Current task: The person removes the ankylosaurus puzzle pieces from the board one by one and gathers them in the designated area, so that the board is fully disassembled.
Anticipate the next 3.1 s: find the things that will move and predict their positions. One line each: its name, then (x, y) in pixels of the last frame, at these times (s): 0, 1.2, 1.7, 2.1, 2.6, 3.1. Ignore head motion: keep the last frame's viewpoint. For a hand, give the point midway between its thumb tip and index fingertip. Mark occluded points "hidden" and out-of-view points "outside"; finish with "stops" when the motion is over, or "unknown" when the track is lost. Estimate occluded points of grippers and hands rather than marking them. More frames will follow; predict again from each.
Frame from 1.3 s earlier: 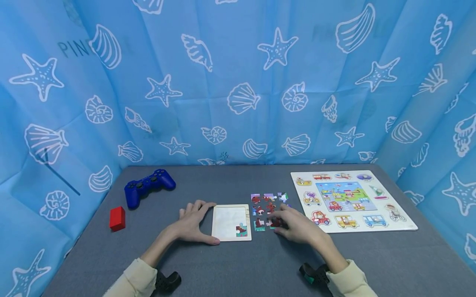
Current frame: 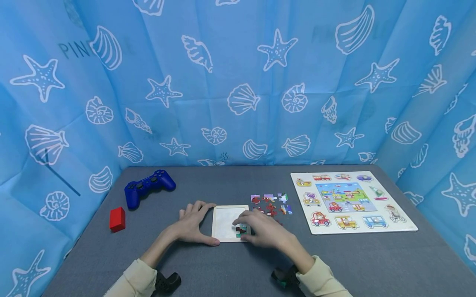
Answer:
teal and red corner puzzle piece: (242, 231) (242, 231) (242, 230) (244, 230) (248, 229) (277, 226)
right hand: (241, 232) (242, 235) (243, 234) (247, 234) (249, 230) (278, 226)

